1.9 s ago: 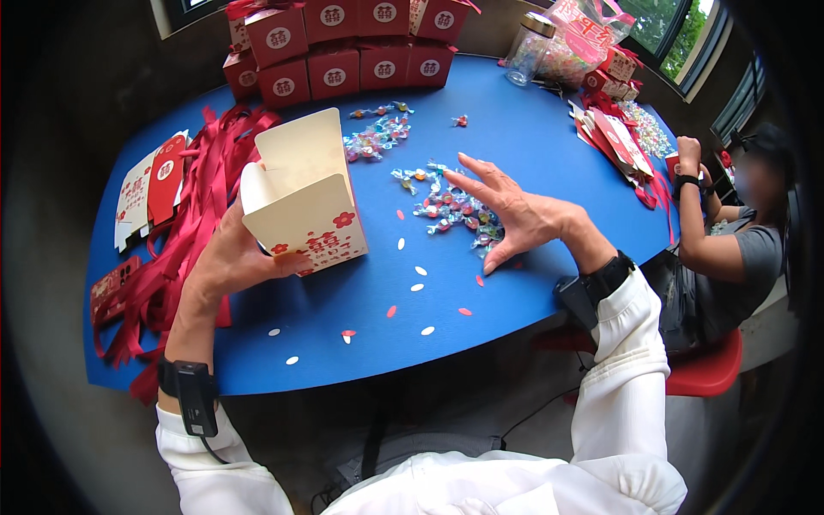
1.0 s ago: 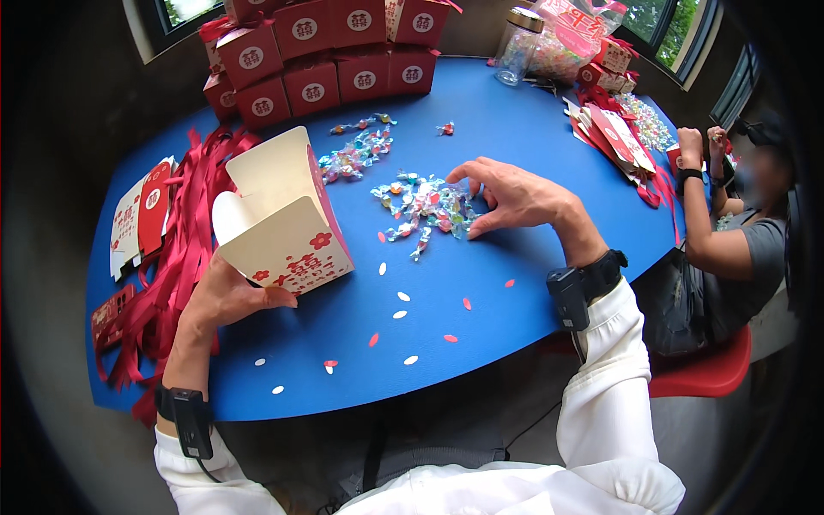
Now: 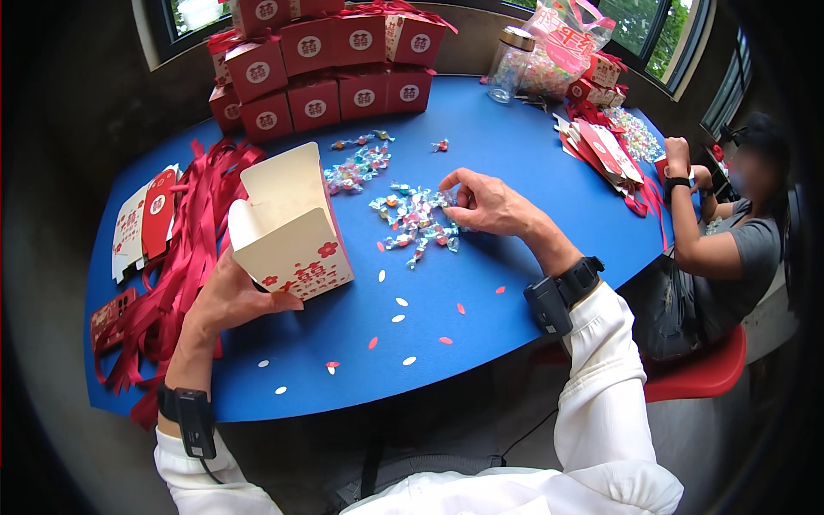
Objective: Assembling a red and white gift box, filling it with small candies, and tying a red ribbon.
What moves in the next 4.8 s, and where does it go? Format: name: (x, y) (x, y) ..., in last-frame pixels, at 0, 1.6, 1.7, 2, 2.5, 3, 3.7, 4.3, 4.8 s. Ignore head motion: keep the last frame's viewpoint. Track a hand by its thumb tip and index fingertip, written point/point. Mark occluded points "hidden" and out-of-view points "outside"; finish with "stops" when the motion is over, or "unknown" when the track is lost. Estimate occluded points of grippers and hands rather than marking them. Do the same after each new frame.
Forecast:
red and white gift box: (291, 230) (301, 237) (301, 237) (298, 236) (298, 234) (296, 235) (301, 247) (302, 237) (299, 233)
small bunch of wrapped candies: (449, 200) (298, 191) (295, 195) hidden hidden hidden hidden hidden hidden
small bunch of wrapped candies: hidden hidden hidden (421, 242) (421, 242) (437, 242) (206, 249) hidden hidden
left hand: (294, 312)/(283, 234) (299, 317)/(272, 201) (300, 317)/(272, 201) (297, 316)/(270, 200) (297, 312)/(277, 214) (295, 313)/(279, 218) (298, 316)/(270, 199) (298, 313)/(268, 197) (297, 316)/(271, 208)
right hand: (447, 210)/(446, 188) (295, 196)/(281, 176) (297, 199)/(283, 179) (307, 202)/(277, 164) (439, 243)/(444, 206) (447, 238)/(442, 224) (281, 200)/(272, 180) (390, 197)/(386, 186) (410, 255)/(396, 231)

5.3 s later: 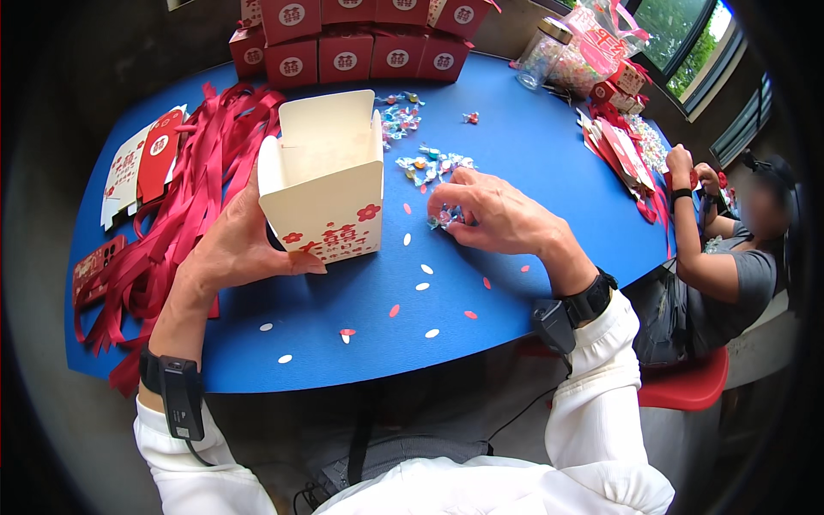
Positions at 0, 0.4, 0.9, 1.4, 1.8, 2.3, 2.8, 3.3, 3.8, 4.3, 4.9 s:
red and white gift box: (324, 182) (328, 182) (332, 185) (333, 187) (336, 186) (336, 199) (336, 185) (325, 183) (325, 185) (327, 184) (338, 199)
small bunch of wrapped candies: (448, 216) (456, 202) (463, 170) (463, 127) (448, 117) hidden hidden hidden hidden hidden hidden
small bunch of wrapped candies: hidden hidden hidden (455, 186) (455, 186) (455, 186) (455, 186) (465, 182) (478, 172) (481, 166) (323, 134)
left hand: (311, 277)/(296, 153) (315, 278)/(299, 151) (318, 273)/(299, 141) (314, 270)/(297, 137) (318, 270)/(294, 134) (318, 271)/(296, 133) (320, 272)/(299, 138) (311, 279)/(304, 163) (311, 280)/(303, 166) (314, 279)/(300, 156) (318, 275)/(301, 136)
right hand: (454, 227)/(436, 212) (452, 220)/(439, 206) (459, 176)/(452, 167) (477, 126)/(464, 120) (462, 95)/(442, 90) (307, 141)/(279, 117) (461, 162)/(460, 137) (455, 202)/(450, 182) (468, 190)/(467, 173) (467, 178)/(469, 170) (315, 140)/(299, 118)

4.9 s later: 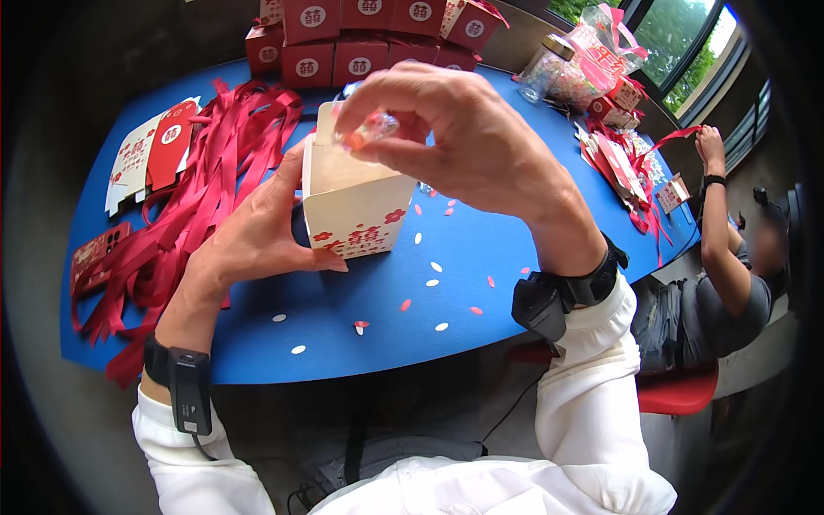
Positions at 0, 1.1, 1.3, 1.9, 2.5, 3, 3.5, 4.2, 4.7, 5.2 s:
red and white gift box: (358, 196) (339, 183) (337, 183) (346, 182) (353, 185) (344, 190) (349, 208) (358, 215) (348, 224) (344, 221)
small bunch of wrapped candies: hidden (455, 175) (460, 179) (463, 90) (399, 134) hidden hidden hidden hidden hidden
left hand: (334, 268)/(325, 134) (326, 271)/(314, 151) (324, 272)/(313, 153) (330, 269)/(318, 144) (340, 260)/(319, 132) (346, 243)/(307, 131) (335, 209)/(300, 140) (327, 201)/(323, 131) (304, 163)/(315, 169) (302, 172)/(320, 172)
right hand: (354, 135)/(339, 115) (445, 188)/(449, 175) (453, 187)/(452, 178) (456, 80)/(448, 96) (374, 154)/(381, 78) (379, 199)/(385, 109) (381, 203)/(368, 150) (397, 189)/(373, 149) (359, 204)/(336, 158) (347, 204)/(332, 141)

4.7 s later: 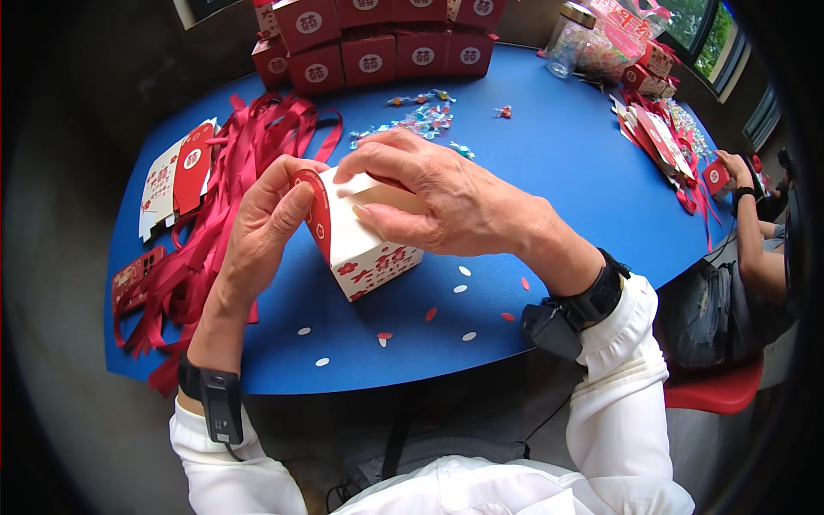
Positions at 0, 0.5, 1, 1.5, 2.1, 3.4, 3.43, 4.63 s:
red and white gift box: (366, 234) (359, 231) (356, 235) (360, 232) (390, 228) (391, 235) stops
red satin ribbon: hidden hidden hidden hidden hidden (235, 223) (235, 222) (482, 51)
left hand: (299, 184)/(317, 186) (295, 195)/(322, 188) (323, 186)/(324, 175) (342, 213)/(348, 176) (385, 281)/(387, 199) (245, 190)/(226, 192) (239, 187)/(224, 191) (373, 52)/(375, 50)
right hand: (364, 218)/(338, 172) (352, 219)/(334, 153) (362, 213)/(345, 141) (372, 192)/(356, 133) (413, 119)/(392, 125) (449, 123)/(415, 97) (450, 122)/(417, 97) (515, 40)/(497, 36)

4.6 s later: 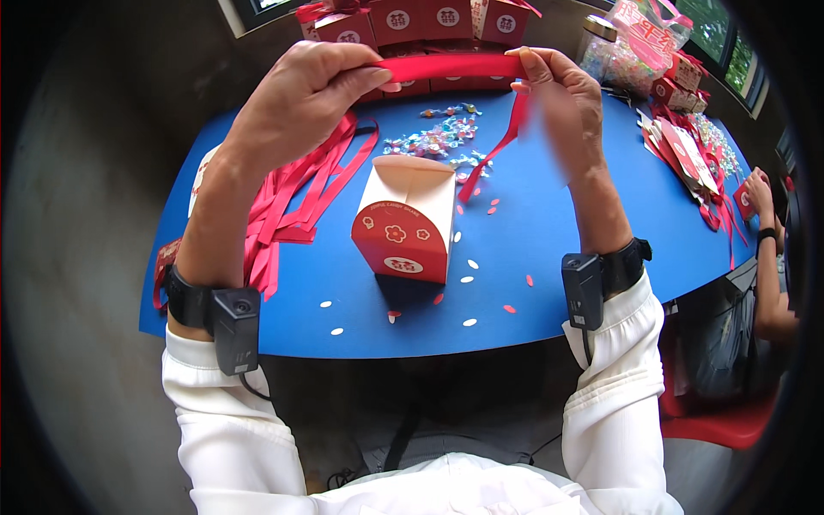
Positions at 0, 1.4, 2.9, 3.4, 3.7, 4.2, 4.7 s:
red satin ribbon: (476, 67) (459, 178) (461, 171) (449, 183) (445, 183) (433, 189) (438, 193)
left hand: (385, 72)/(389, 70) (405, 208)/(408, 178) (397, 200)/(401, 189) (396, 198)/(403, 187) (396, 203)/(400, 190) (400, 208)/(397, 198) (405, 207)/(404, 199)
right hand: (508, 55)/(497, 53) (425, 147)/(431, 162) (432, 180)/(424, 167) (417, 188)/(425, 175) (422, 190)/(421, 173) (424, 196)/(424, 174) (428, 196)/(427, 173)

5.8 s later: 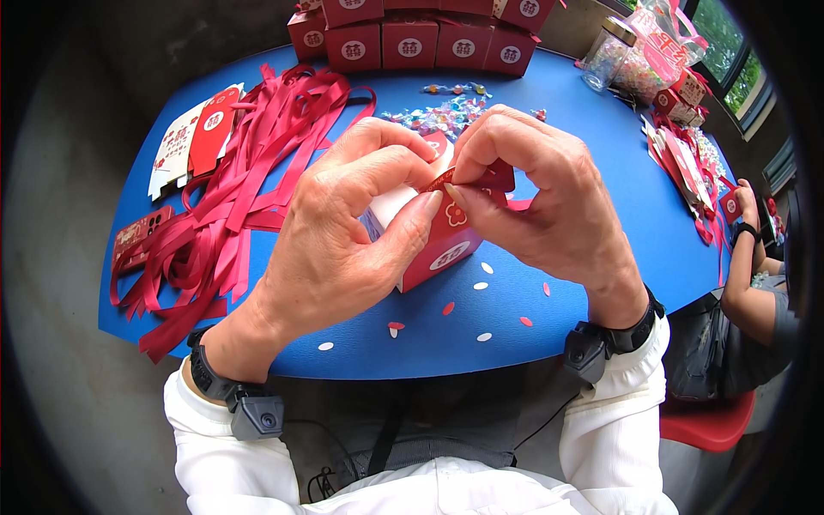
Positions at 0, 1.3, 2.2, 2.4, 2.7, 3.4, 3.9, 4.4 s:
red satin ribbon: (494, 179) (475, 179) (436, 154) (423, 153) (421, 123) (438, 143) (453, 139) (452, 141)
left hand: (429, 203)/(432, 188) (433, 195)/(451, 176) (357, 127)/(368, 109) (370, 131)/(380, 111) (396, 154)/(401, 127) (381, 140)/(394, 126) (390, 149)/(405, 121) (388, 154)/(406, 119)
right hand: (460, 187)/(464, 174) (462, 188)/(468, 170) (459, 186)/(483, 151) (440, 164)/(459, 106) (429, 135)/(422, 115) (426, 140)/(428, 134) (425, 134)/(428, 123) (422, 139)/(426, 124)

